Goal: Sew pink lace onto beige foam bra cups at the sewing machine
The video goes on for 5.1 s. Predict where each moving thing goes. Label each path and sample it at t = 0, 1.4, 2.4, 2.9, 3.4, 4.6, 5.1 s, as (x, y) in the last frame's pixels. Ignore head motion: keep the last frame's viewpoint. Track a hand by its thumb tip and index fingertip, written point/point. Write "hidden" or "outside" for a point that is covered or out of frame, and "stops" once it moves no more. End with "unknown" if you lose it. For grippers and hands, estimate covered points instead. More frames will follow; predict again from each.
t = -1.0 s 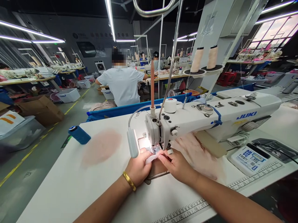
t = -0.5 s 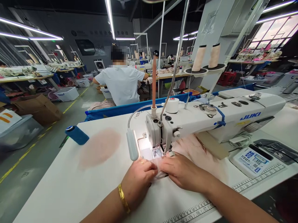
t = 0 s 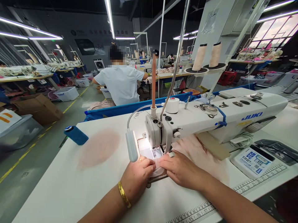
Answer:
sheer pale pink mesh fabric piece: (157, 166) (152, 168) (158, 168) (157, 161) (156, 158) (123, 173) (109, 176)
left hand: (149, 167)/(156, 170) (146, 159)/(151, 159) (154, 173)/(160, 176) (152, 164)/(157, 165) (150, 162)/(155, 164) (115, 159)/(115, 157) (101, 158)/(100, 157)
right hand: (170, 168)/(165, 171) (169, 160)/(167, 165) (169, 167)/(167, 173) (170, 162)/(159, 157) (170, 166)/(162, 169) (142, 189)/(132, 200) (120, 163)/(111, 143)

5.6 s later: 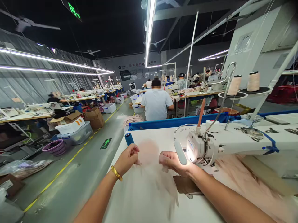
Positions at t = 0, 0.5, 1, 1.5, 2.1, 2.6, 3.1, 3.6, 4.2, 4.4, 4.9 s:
sheer pale pink mesh fabric piece: (156, 175) (152, 170) (166, 183) (200, 198) (208, 186) outside (209, 202) (214, 196) (209, 187) (210, 188) (216, 195)
left hand: (137, 157)/(138, 152) (132, 144)/(134, 143) (146, 158)/(147, 156) (198, 188)/(186, 180) (201, 175)/(193, 166) (227, 212)/(211, 203) (205, 177)/(195, 179) (202, 175)/(195, 181) (200, 169)/(194, 179) (202, 172)/(195, 180) (203, 174)/(200, 182)
right hand: (159, 160)/(163, 163) (152, 141)/(152, 141) (166, 170)/(167, 168) (200, 187)/(206, 194) (216, 188)/(218, 193) (225, 213)/(213, 202) (208, 187)/(210, 182) (211, 183)/(215, 185) (210, 173)/(215, 176) (211, 175)/(215, 178) (208, 175)/(204, 173)

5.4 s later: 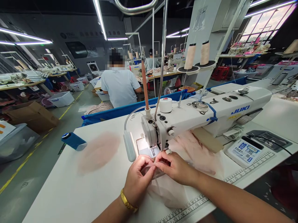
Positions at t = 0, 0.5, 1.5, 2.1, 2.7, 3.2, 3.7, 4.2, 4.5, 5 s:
sheer pale pink mesh fabric piece: (167, 188) (165, 190) (164, 186) (166, 182) (166, 181) (161, 162) (155, 159) (158, 165) (160, 174) (159, 170)
left hand: (156, 164)/(153, 170) (157, 168)/(155, 166) (154, 164)/(157, 168) (155, 166)/(157, 163) (158, 174)/(156, 164) (149, 168)/(153, 169) (152, 162)/(155, 165) (154, 166)/(154, 173) (155, 176)/(163, 179) (155, 167)/(159, 170)
right hand: (157, 164)/(157, 167) (157, 167)/(158, 171) (159, 157)/(158, 159) (161, 155)/(156, 157) (163, 155)/(159, 158) (167, 162)/(164, 167) (162, 152)/(164, 158) (164, 156)/(166, 164) (165, 191)/(172, 180) (159, 180)/(170, 172)

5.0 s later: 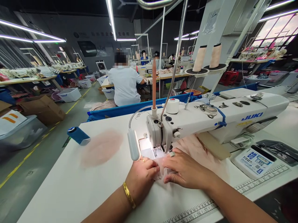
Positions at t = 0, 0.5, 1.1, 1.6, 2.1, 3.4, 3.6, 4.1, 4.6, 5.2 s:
sheer pale pink mesh fabric piece: (161, 172) (159, 168) (159, 167) (159, 166) (159, 165) (153, 159) (157, 169) (162, 172) (159, 169) (159, 167)
left hand: (157, 169)/(161, 171) (151, 163)/(157, 167) (152, 170)/(159, 174) (149, 168)/(156, 174) (152, 167)/(158, 170) (152, 168)/(146, 169) (158, 184)/(153, 182) (155, 173)/(158, 175) (149, 164)/(155, 164) (151, 168)/(155, 174)
right hand: (161, 182)/(172, 174) (160, 177)/(158, 164) (166, 173)/(167, 178) (165, 173)/(165, 176) (166, 168)/(166, 172) (166, 163)/(158, 162) (164, 170)/(154, 168) (168, 169)/(167, 173) (167, 165)/(161, 168) (170, 167)/(164, 171)

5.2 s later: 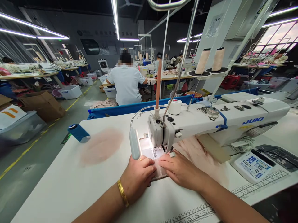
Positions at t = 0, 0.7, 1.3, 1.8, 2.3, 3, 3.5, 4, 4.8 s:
sheer pale pink mesh fabric piece: (158, 167) (158, 165) (157, 155) (150, 158) (141, 173) (154, 191) (161, 188) (160, 190) (160, 191)
left hand: (151, 168)/(154, 174) (149, 168)/(154, 174) (151, 158)/(154, 159) (146, 168)/(146, 159) (136, 160)/(135, 165) (142, 167)/(144, 171) (148, 164)/(156, 161) (147, 165)/(156, 164) (149, 165)/(157, 166)
right hand: (169, 167)/(164, 171) (169, 168)/(164, 172) (167, 157)/(159, 156) (163, 166)/(154, 166) (160, 178)/(146, 178) (164, 194)/(161, 185) (159, 166)/(162, 171) (159, 166)/(161, 172) (160, 169)/(158, 169)

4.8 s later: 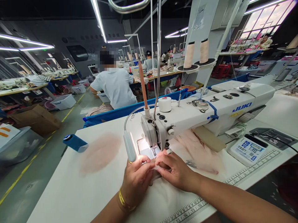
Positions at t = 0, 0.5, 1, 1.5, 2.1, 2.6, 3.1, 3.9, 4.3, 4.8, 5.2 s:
sheer pale pink mesh fabric piece: (161, 189) (169, 203) (166, 189) (166, 187) (167, 182) (164, 178) (158, 169) (160, 161) (160, 169) (160, 168) (159, 166)
left hand: (148, 166)/(156, 165) (160, 184)/(161, 189) (154, 166)/(156, 169) (156, 167)/(158, 168) (156, 165)/(157, 160) (155, 166)/(157, 162) (151, 170)/(157, 163) (154, 161)/(154, 165) (149, 170)/(156, 175) (152, 163)/(158, 165) (152, 162)/(156, 166)
right hand: (159, 168)/(157, 168) (168, 185)/(171, 187) (161, 161)/(163, 163) (163, 164)/(160, 168) (163, 155)/(158, 156) (163, 155)/(157, 157) (163, 177)/(162, 178) (165, 159)/(162, 165) (167, 192)/(166, 176) (161, 177)/(164, 167) (161, 171)/(166, 168)

